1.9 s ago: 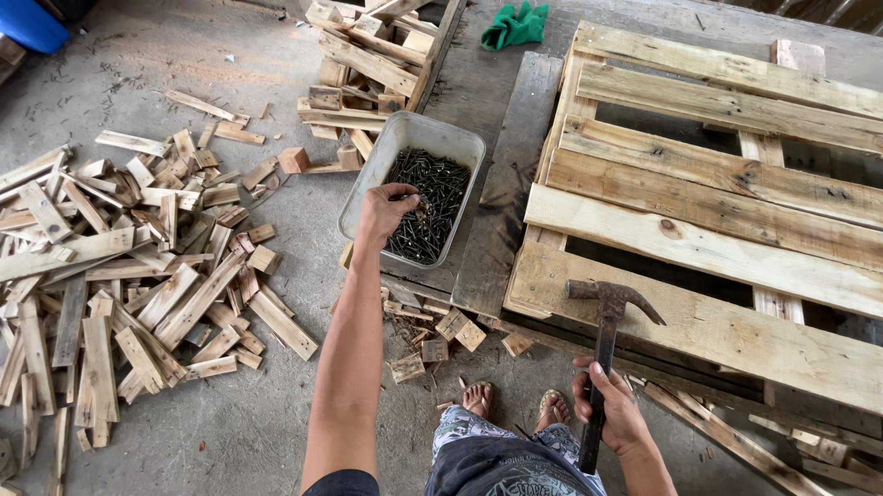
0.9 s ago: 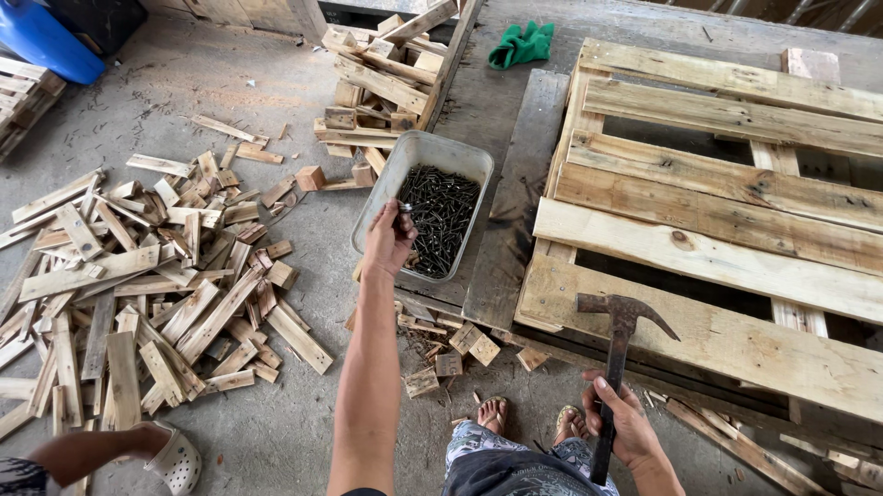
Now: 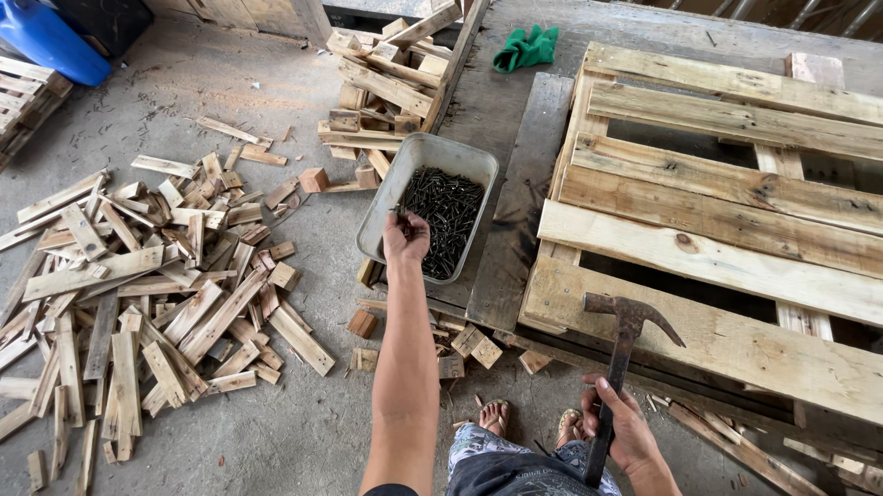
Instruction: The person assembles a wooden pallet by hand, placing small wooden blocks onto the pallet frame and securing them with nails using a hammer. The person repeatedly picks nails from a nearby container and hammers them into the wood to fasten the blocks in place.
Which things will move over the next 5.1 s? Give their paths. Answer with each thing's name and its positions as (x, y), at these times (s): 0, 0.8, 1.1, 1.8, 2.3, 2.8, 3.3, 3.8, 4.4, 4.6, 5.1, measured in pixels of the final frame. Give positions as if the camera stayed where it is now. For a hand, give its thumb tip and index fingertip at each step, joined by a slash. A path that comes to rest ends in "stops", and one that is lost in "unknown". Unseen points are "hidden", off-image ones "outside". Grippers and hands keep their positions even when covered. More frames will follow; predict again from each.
handful of nails: (406, 225) (418, 219) (413, 224) (424, 233) (438, 250) (417, 214) (409, 225) (488, 247) (510, 263) (503, 257) (518, 296)
left hand: (391, 206)/(401, 206) (409, 205)/(418, 191) (404, 193)/(409, 202) (429, 197)/(430, 204) (462, 251)/(442, 234) (431, 193)/(432, 206) (403, 192)/(407, 203) (487, 219)/(490, 217) (508, 231)/(503, 234) (492, 223)/(494, 244) (536, 287)/(526, 291)
right hand: (602, 382)/(584, 381) (601, 381)/(584, 379) (602, 382)/(585, 381) (610, 386)/(588, 382) (608, 384)/(588, 384) (604, 382)/(586, 382) (606, 381)/(586, 381) (610, 387)/(594, 376) (606, 382)/(592, 376) (612, 380)/(592, 375) (611, 380)/(609, 381)

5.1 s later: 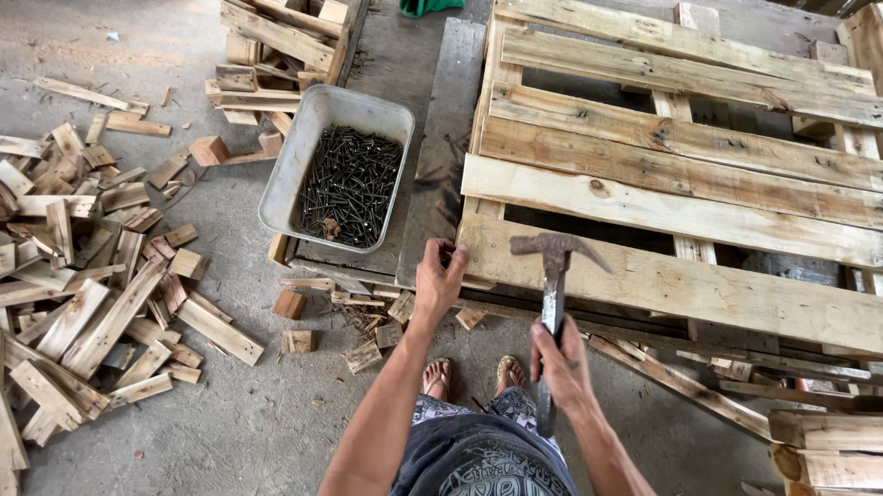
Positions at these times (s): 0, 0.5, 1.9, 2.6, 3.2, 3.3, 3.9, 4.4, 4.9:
claw hammer: (553, 303) (536, 289) (713, 475) (793, 489) (869, 490) (881, 482) outside outside outside
handful of nails: (446, 256) (442, 261) (612, 414) (790, 336) (834, 318) (844, 325) (814, 326) (817, 304) hidden
left hand: (462, 246)/(453, 250) (461, 248)/(453, 253) (621, 391)/(624, 395) (808, 334)/(802, 335) (857, 328)/(849, 324) (865, 335)/(856, 329) (831, 328)/(830, 332) (836, 308)/(836, 305) (781, 282)/(802, 260)
right hand: (537, 325)/(536, 327) (541, 315)/(556, 313) (692, 487)/outside (768, 495)/outside outside outside outside outside outside

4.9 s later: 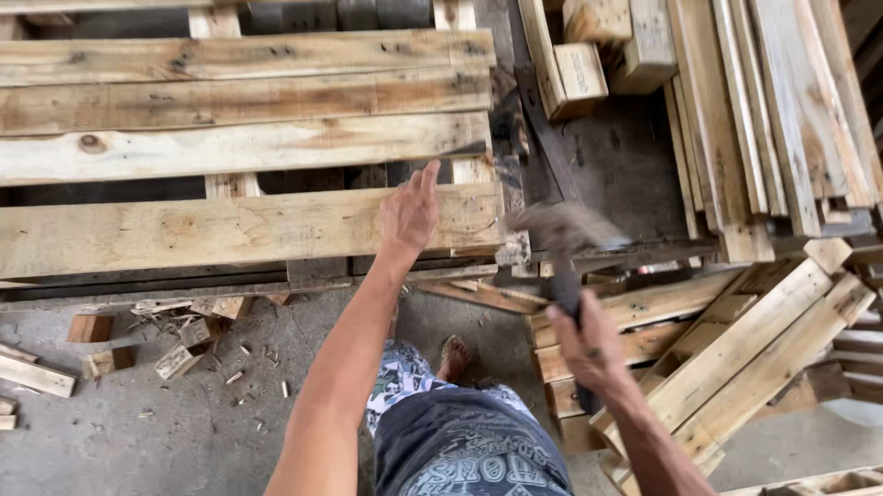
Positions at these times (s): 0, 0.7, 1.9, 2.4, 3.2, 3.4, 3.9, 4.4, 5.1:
claw hammer: (566, 278) (755, 324) (794, 312) (776, 315) (549, 270) (545, 273) (550, 273) (542, 272) (541, 272)
handful of nails: hidden hidden hidden hidden hidden (424, 181) (431, 204) (438, 203) (456, 205)
left hand: (428, 187)/(434, 158) (426, 190)/(435, 163) (433, 186)/(440, 170) (435, 192)/(441, 175) (434, 182)/(437, 171) (425, 172)/(422, 164) (426, 176)/(434, 172) (453, 183)/(452, 184) (475, 207)/(472, 205)
right hand: (561, 312)/(568, 313) (718, 306)/(719, 297) (789, 299)/(798, 291) (764, 288)/(766, 284) (558, 293)/(570, 289) (540, 309)/(555, 306) (531, 304)/(538, 309) (522, 300)/(529, 305) (522, 302)/(528, 306)

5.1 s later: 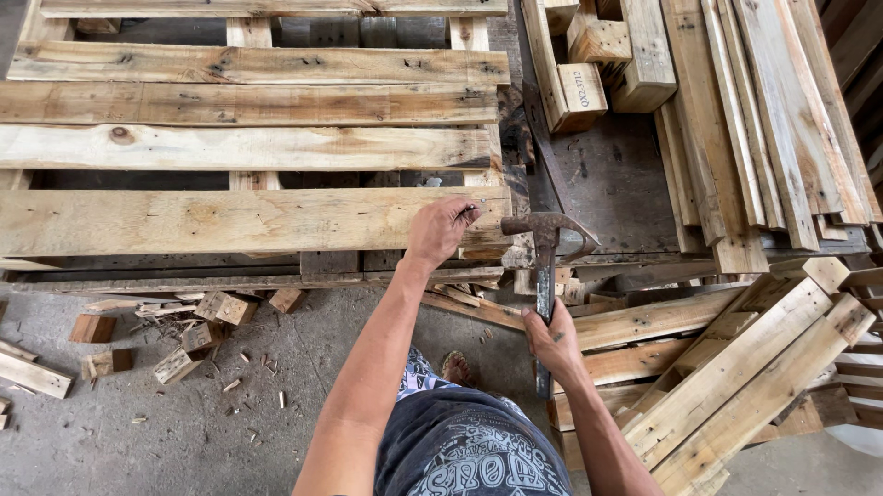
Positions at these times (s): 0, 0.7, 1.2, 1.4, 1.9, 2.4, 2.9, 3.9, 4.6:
claw hammer: (545, 280) (548, 240) (547, 258) (616, 227) (594, 226) (576, 246) (556, 270) (737, 258) (545, 266)
handful of nails: (464, 212) (473, 218) (399, 189) (402, 189) (405, 188) (401, 191) stops
left hand: (482, 214)/(479, 213) (483, 219)/(484, 219) (406, 175)/(410, 174) (407, 177)/(410, 172) (406, 180)/(407, 173) (401, 178)/(401, 168) (399, 185)/(401, 179) stops
right hand: (525, 309)/(531, 313) (554, 282)/(572, 282) (545, 281)/(565, 273) (603, 299)/(610, 288) (588, 277)/(600, 273) (572, 295)/(584, 292) (558, 295)/(571, 294) (636, 234)/(646, 228) (553, 297)/(561, 295)

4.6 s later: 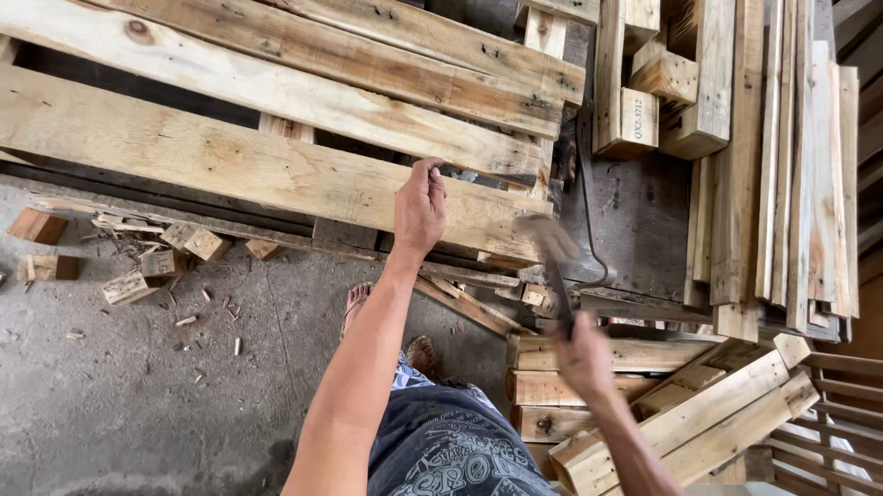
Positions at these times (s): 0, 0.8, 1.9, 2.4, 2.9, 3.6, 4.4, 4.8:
claw hammer: (560, 289) (495, 260) (418, 187) stops
handful of nails: (435, 179) (351, 178) (448, 190) (371, 140) (234, 51) outside outside outside
tan plank with dark stains: (338, 12) (338, 12) (338, 12) (338, 12) (311, 23) (300, 2) stops
greyish weathered plank: (568, 8) (568, 8) (568, 8) (568, 8) (568, 8) (568, 8) outside outside
left hand: (439, 171)/(441, 162) (341, 145)/(354, 139) (460, 173)/(473, 172) (387, 134)/(386, 135) (233, 28)/(219, 27) outside outside outside
right hand: (564, 324)/(571, 324) (517, 294)/(528, 288) (502, 213)/(514, 203) (527, 192)/(554, 172) (551, 121)/(563, 110) (577, 47)/(596, 42) (547, 59)/(563, 50) (549, 68)/(563, 56)

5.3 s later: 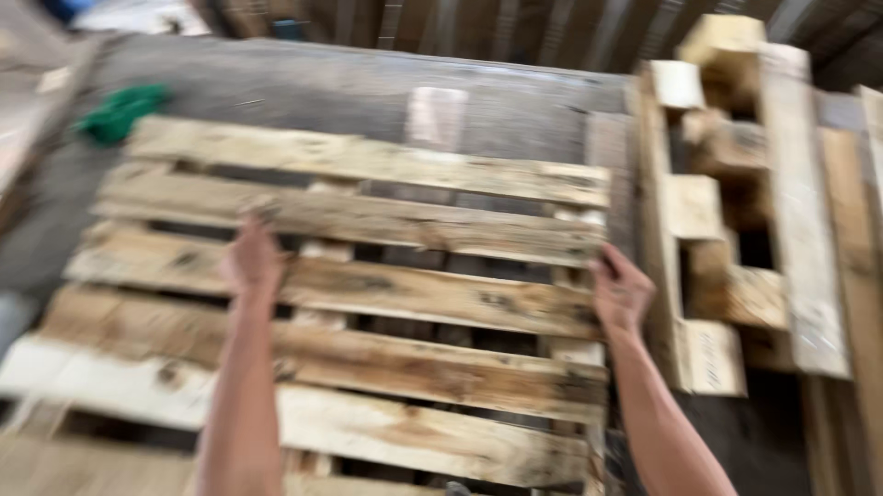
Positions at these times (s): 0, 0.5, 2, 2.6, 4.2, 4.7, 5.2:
handful of nails: (259, 231) (263, 222) (233, 260) (191, 314) (214, 361) (237, 387) (215, 388)
pale plank with a round knot: (306, 417) (306, 417) (306, 417) (306, 417) (313, 410) (305, 433) (316, 441)
left hand: (266, 218)/(251, 202) (265, 225)/(246, 210) (235, 251)/(226, 248) (197, 311)/(173, 303) (226, 352)/(217, 348) (242, 383)/(234, 379) (211, 392)/(210, 403)
right hand: (593, 266)/(607, 248) (594, 266)/(604, 249) (602, 317)/(616, 298) (623, 361)/(640, 341) (597, 420)/(608, 404) (618, 480)/(627, 461) (600, 489)/(609, 466)

